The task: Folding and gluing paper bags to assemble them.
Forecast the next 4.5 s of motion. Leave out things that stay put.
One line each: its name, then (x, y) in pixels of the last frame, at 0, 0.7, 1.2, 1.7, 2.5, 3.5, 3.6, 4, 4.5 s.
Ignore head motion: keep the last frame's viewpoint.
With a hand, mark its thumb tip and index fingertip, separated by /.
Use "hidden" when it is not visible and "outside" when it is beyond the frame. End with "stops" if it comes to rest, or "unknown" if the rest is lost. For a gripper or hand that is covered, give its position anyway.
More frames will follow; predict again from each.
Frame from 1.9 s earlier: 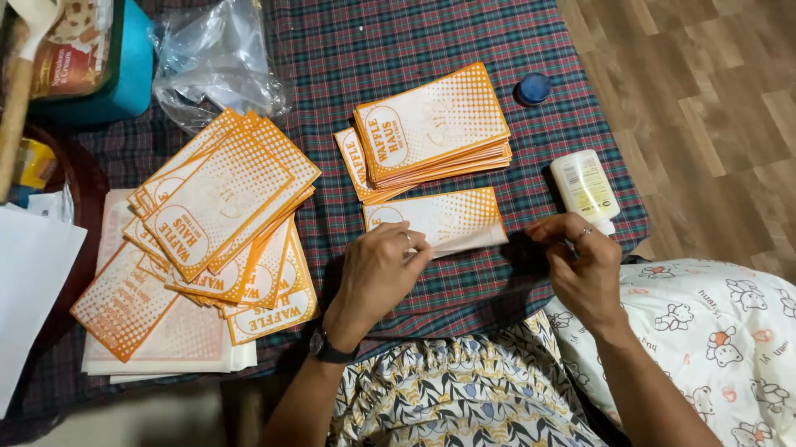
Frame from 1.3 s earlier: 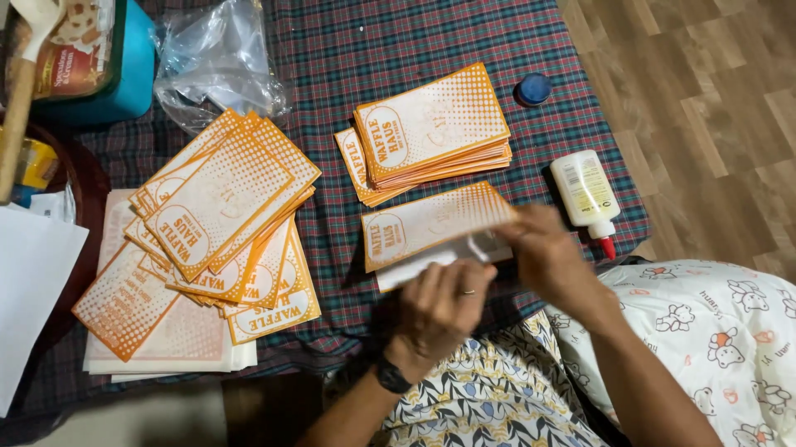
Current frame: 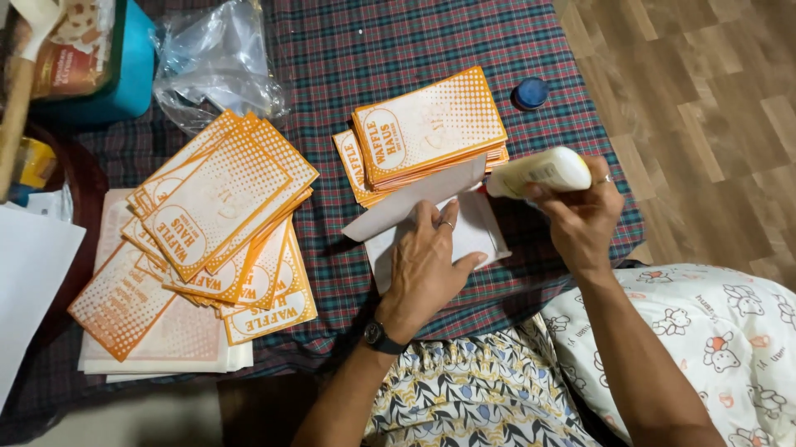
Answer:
white glue bottle with red nozzle: (537, 174) (565, 229) (565, 230) (442, 271) (566, 200) stops
orange and white Waffle Haus paper bag: (429, 219) (425, 213) (423, 211) (418, 208) (432, 236) (428, 235) (428, 235) (432, 233) (437, 235)
left hand: (482, 260)/(452, 207) (490, 278)/(454, 201) (464, 263)/(454, 204) (439, 207)/(439, 227) (431, 314)/(433, 314) (395, 292)/(400, 277) (398, 294)/(401, 277) (423, 258)/(436, 263) (413, 243)/(363, 211)
right hand: (529, 184)/(560, 162) (566, 247)/(577, 223) (562, 249)/(581, 233) (442, 288)/(459, 259) (576, 186)/(599, 157) (494, 268)/(478, 252) (492, 255)/(478, 241) (505, 251)/(468, 191) (504, 253)/(470, 192)

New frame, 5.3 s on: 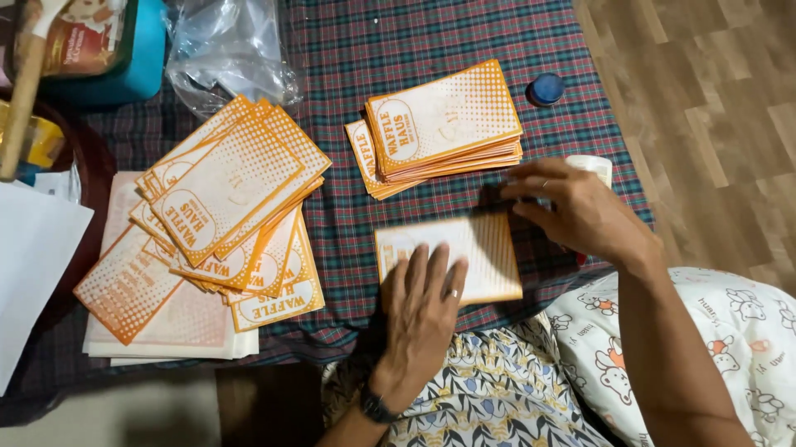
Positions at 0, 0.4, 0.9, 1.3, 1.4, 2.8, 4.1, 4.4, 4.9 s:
white glue bottle with red nozzle: (593, 170) (593, 170) (593, 170) (593, 170) (593, 170) (580, 198) (575, 212) (576, 210) (573, 217)
orange and white Waffle Haus paper bag: (448, 261) (230, 208) (217, 200) stops
orange and white Waffle Haus paper bag: (444, 115) (440, 113) (441, 228) (452, 228) (453, 226) (443, 217) (433, 198) stops
left hand: (431, 300)/(462, 259) (199, 222)/(196, 201) (421, 252)/(416, 228) (427, 247)/(425, 226) (425, 240)/(424, 226) (483, 243)/(448, 248) (499, 285)/(474, 187) stops
right hand: (516, 208)/(502, 191) (498, 155)/(467, 115) (490, 257)/(469, 249) (588, 231)/(553, 209) (586, 232)/(548, 215) (573, 196)/(584, 184) (572, 230)/(592, 214) (573, 226)/(593, 213) (571, 235)/(588, 205)

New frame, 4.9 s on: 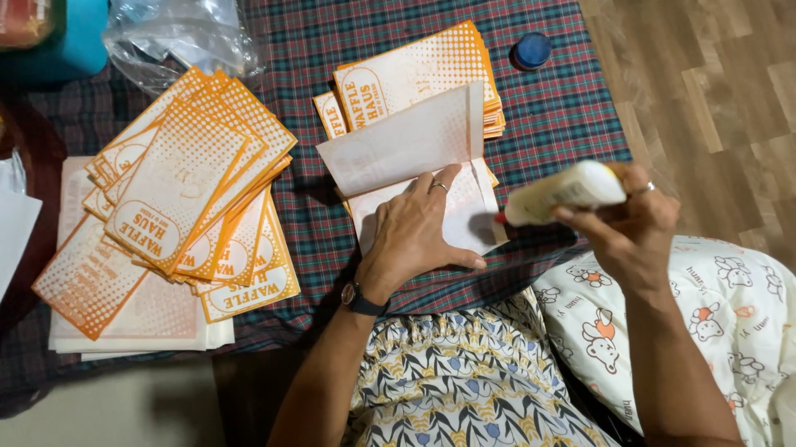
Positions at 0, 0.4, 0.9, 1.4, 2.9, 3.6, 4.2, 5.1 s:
white glue bottle with red nozzle: (562, 195) (607, 207) (564, 220) (437, 257) (584, 183) stops
orange and white Waffle Haus paper bag: (414, 180) (417, 181) (417, 182) (412, 181) (424, 218) stops
left hand: (485, 270)/(456, 165) (486, 266)/(457, 163) (455, 251)/(458, 169) (439, 201)/(448, 178) (387, 277)/(384, 265) (383, 277)/(382, 264) (384, 275)/(382, 263) (359, 283)/(368, 248)
right hand: (560, 213)/(579, 181) (608, 228)/(645, 207) (564, 244)/(587, 237) (437, 270)/(451, 240) (498, 255)/(487, 238) (514, 241)/(496, 236) (496, 246)/(491, 232) (495, 244)/(489, 234)

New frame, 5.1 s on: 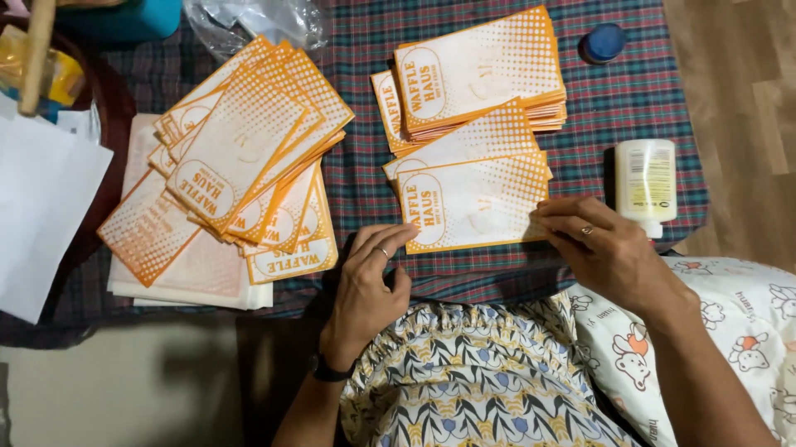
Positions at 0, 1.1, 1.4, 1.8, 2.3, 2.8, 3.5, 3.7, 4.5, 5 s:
orange and white Waffle Haus paper bag: (474, 204) (467, 207) (475, 205) (473, 206) (473, 208) (471, 212) (191, 150) stops
orange and white Waffle Haus paper bag: (465, 142) (465, 142) (465, 142) (465, 142) (465, 142) (465, 142) (461, 184) (464, 168) (475, 168) (458, 180)
left hand: (399, 263)/(414, 228) (516, 198)/(513, 163) (438, 179)/(449, 184) (406, 200)/(391, 173) (491, 225)/(460, 170) (517, 288)/(499, 220) (314, 171)/(276, 134) (476, 235)/(462, 188) (441, 192)/(445, 188) (422, 139)/(429, 133)
right hand: (545, 238)/(540, 227) (548, 227)/(520, 163) (553, 228)/(525, 163) (557, 218)/(522, 172) (491, 224)/(500, 161) (516, 206)/(526, 153) (526, 235)/(509, 192) (586, 196)/(563, 169) (580, 199)/(558, 182) (515, 230)/(481, 212)

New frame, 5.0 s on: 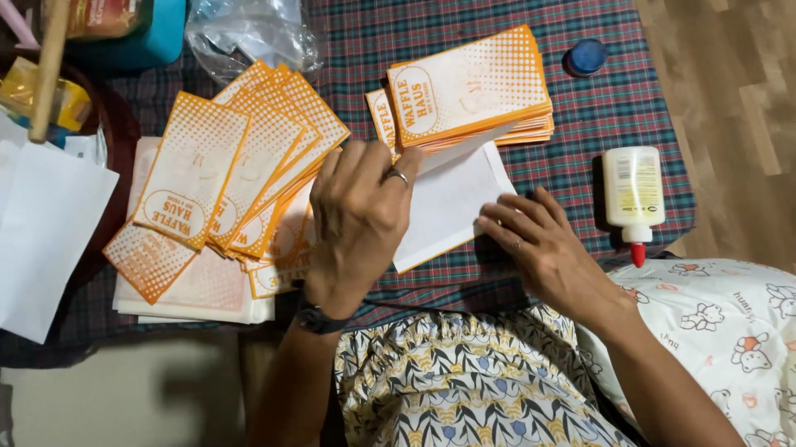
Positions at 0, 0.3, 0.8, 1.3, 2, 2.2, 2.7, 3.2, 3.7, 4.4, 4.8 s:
white glue bottle with red nozzle: (633, 191) (633, 191) (627, 192) (626, 190) (614, 180) (614, 180) (614, 180) (609, 181) (619, 167) (570, 141) (586, 201)
orange and white Waffle Haus paper bag: (445, 192) (455, 187) (467, 193) (461, 194) (464, 192) (461, 193) (461, 194) (461, 190) (454, 183) stops
left hand: (413, 154)/(419, 148) (454, 199)/(481, 181) (484, 219)/(486, 217) (498, 227)/(489, 189) (507, 242)/(490, 195) (509, 252)/(486, 202) (511, 259)/(486, 205) (513, 239)/(491, 187) (504, 241)/(478, 154) (503, 268)/(476, 158) (503, 269)/(475, 163)
right hand: (507, 237)/(474, 220) (560, 227)/(526, 212) (623, 196)/(657, 154) (623, 195)/(630, 166) (525, 244)/(520, 243) (543, 225)/(536, 220) (544, 238)/(539, 217) (617, 191)/(643, 135) (597, 192)/(634, 158) (548, 159)/(583, 134) (561, 223)/(592, 190)

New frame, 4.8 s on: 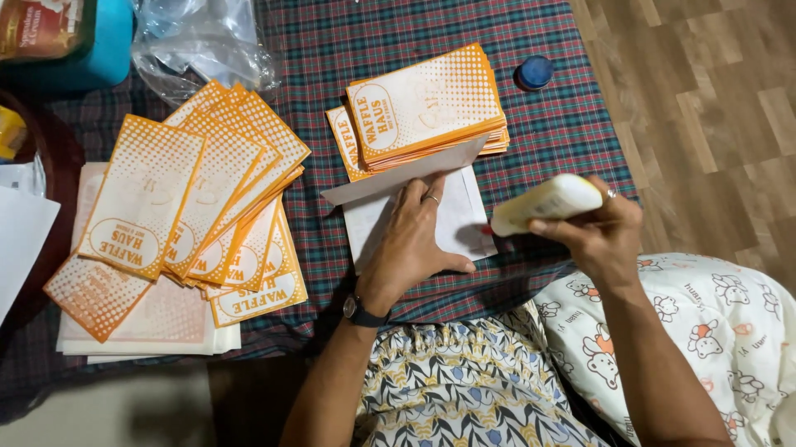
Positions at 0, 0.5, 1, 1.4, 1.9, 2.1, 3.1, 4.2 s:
white glue bottle with red nozzle: (545, 206) (571, 216) (539, 225) (452, 251) (440, 235) (559, 164) (564, 180) (564, 180)
orange and white Waffle Haus paper bag: (409, 196) (412, 200) (408, 198) (406, 190) (405, 185) (408, 216) stops
left hand: (472, 277)/(439, 174) (470, 246)/(443, 195) (449, 255)/(436, 208) (428, 192)/(433, 221) (420, 183)/(434, 202) (448, 247)/(458, 236) (386, 274)/(389, 263) (394, 282)/(385, 265)
right hand: (524, 229)/(551, 196) (559, 239)/(584, 208) (525, 249)/(552, 214) (443, 270)/(464, 244) (437, 255)/(455, 220) (567, 173)/(573, 168) (483, 244)/(469, 244) (480, 240)/(474, 234)

